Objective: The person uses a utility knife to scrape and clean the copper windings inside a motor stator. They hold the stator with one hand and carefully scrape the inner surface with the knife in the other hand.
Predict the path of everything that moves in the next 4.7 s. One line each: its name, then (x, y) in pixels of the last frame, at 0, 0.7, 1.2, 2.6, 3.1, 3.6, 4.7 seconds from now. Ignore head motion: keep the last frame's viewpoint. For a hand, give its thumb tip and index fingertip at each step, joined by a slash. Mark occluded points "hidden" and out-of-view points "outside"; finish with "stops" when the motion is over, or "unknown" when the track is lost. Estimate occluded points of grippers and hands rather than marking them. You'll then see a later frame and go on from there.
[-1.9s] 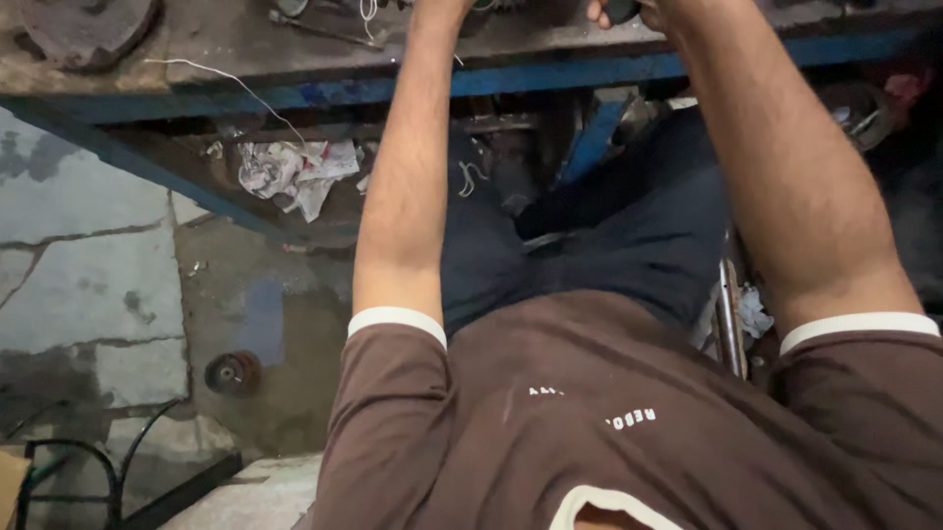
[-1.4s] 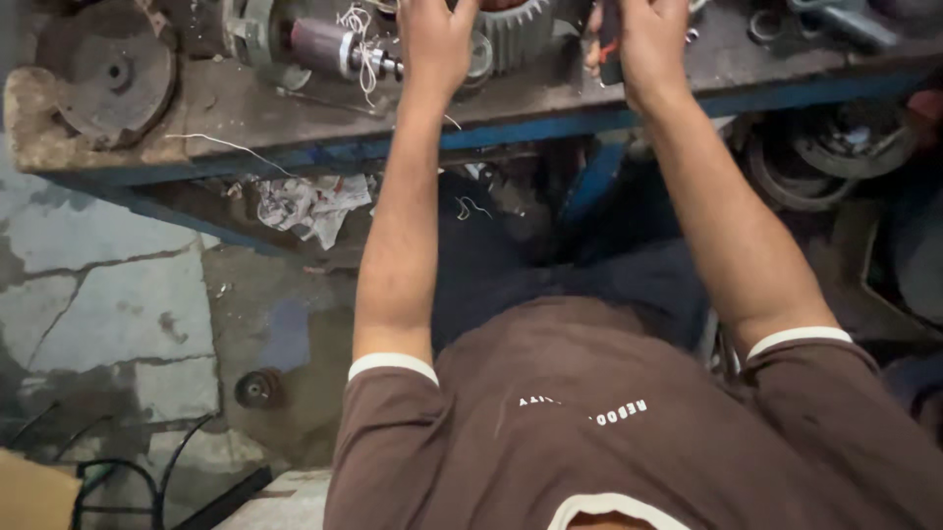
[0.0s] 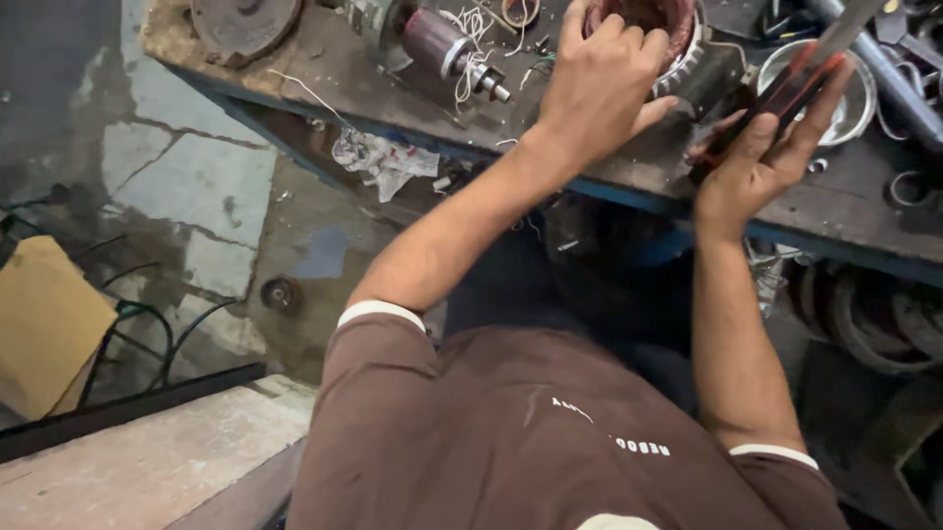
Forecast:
orange and black utility knife: (788, 88) (824, 108) (829, 124) (682, 164) stops
finned motor stator with copper windings: (645, 37) (645, 85) (633, 115) stops
left hand: (673, 106)/(648, 53) (661, 165)/(642, 104) (534, 94)/(515, 121) (526, 94)/(508, 122) (531, 168)/(530, 116) (577, 164)/(534, 122) (582, 162)/(540, 128)
right hand: (772, 122)/(849, 81) (808, 127)/(879, 98) (791, 136)/(879, 127) (661, 210)/(709, 159) (659, 217)/(706, 165) (655, 210)/(703, 155) (655, 209)/(705, 155)

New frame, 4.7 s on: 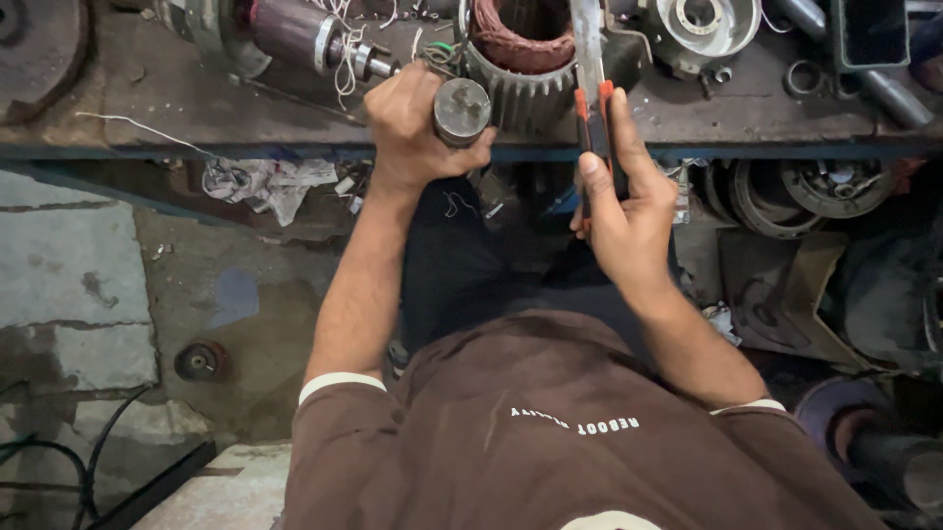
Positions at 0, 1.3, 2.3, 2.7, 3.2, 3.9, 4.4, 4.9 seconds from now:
orange and black utility knife: (595, 106) (592, 93) (599, 88) (603, 90) (606, 92) (620, 100) (607, 89) (606, 91)
finned motor stator with copper windings: (525, 47) (526, 41) (523, 45) (521, 44) (521, 41) (518, 27) (518, 18) (517, 17)
right hand: (586, 157)/(622, 87) (586, 138)/(613, 71) (590, 128)/(629, 82) (599, 134)/(631, 68) (606, 135)/(629, 70) (621, 165)/(635, 100) (613, 152)/(616, 90) (607, 152)/(621, 85)

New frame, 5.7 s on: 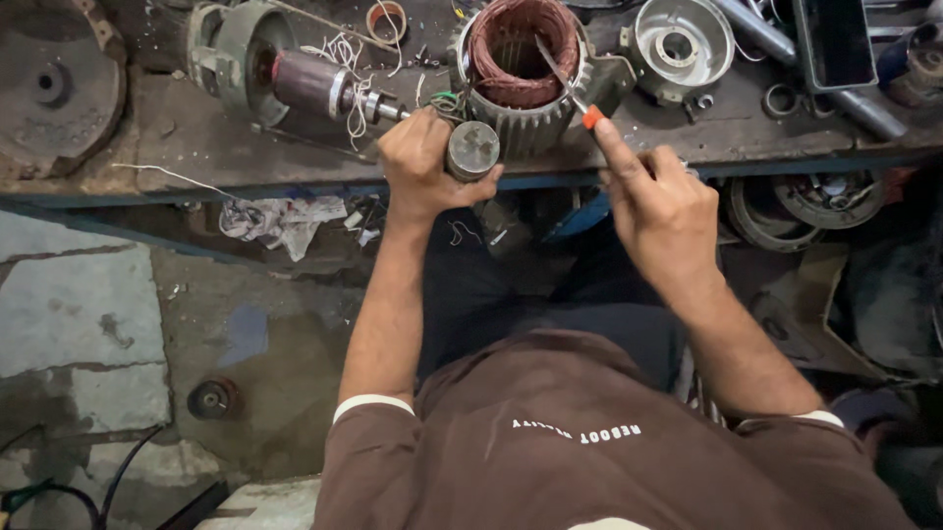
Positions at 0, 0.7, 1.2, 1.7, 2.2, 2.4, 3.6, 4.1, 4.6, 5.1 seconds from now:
orange and black utility knife: (595, 121) (605, 127) (606, 134) (729, 66) (611, 122) (604, 119) (594, 122) (586, 118) (595, 123) (678, 56)
left hand: (503, 161)/(447, 145) (501, 165)/(444, 144) (501, 164)/(447, 143) (500, 160)/(445, 140) (500, 160)/(446, 141) (500, 163)/(444, 141) (498, 159)/(448, 132) (499, 160)/(449, 134) (497, 157)/(447, 129) (456, 150)/(425, 124)
right hand: (607, 174)/(600, 123) (636, 181)/(605, 128) (643, 182)/(597, 125) (719, 119)/(714, 51) (623, 157)/(627, 100) (616, 157)/(621, 101) (603, 155)/(614, 103) (590, 155)/(604, 101) (603, 162)/(628, 112) (674, 103)/(705, 45)

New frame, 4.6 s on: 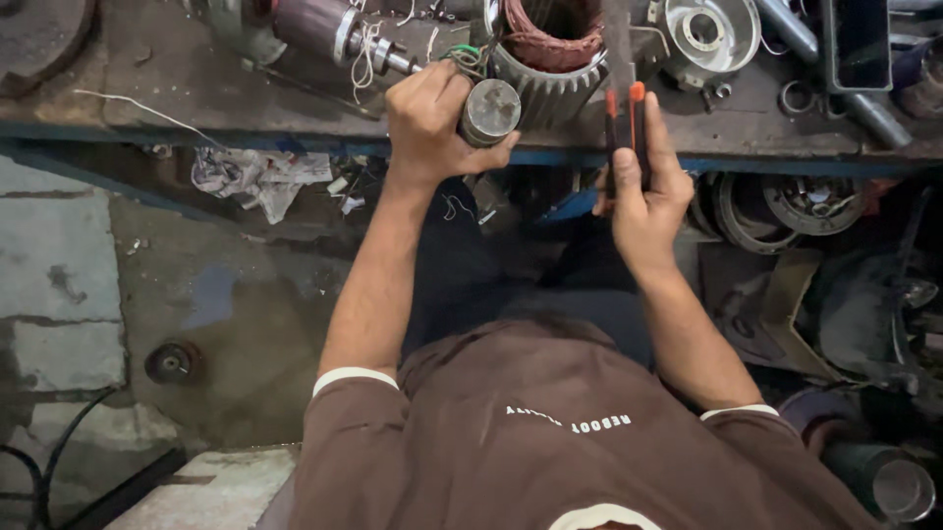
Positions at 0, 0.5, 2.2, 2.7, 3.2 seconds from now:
orange and black utility knife: (625, 106) (721, 43) (697, 66) (691, 56) (688, 55)
left hand: (517, 131)/(467, 93) (484, 116)/(446, 83) unknown
right hand: (627, 149)/(661, 98) (711, 94)/(749, 35) (668, 108)/(694, 90) (667, 101)/(684, 89) (666, 105)/(683, 90)

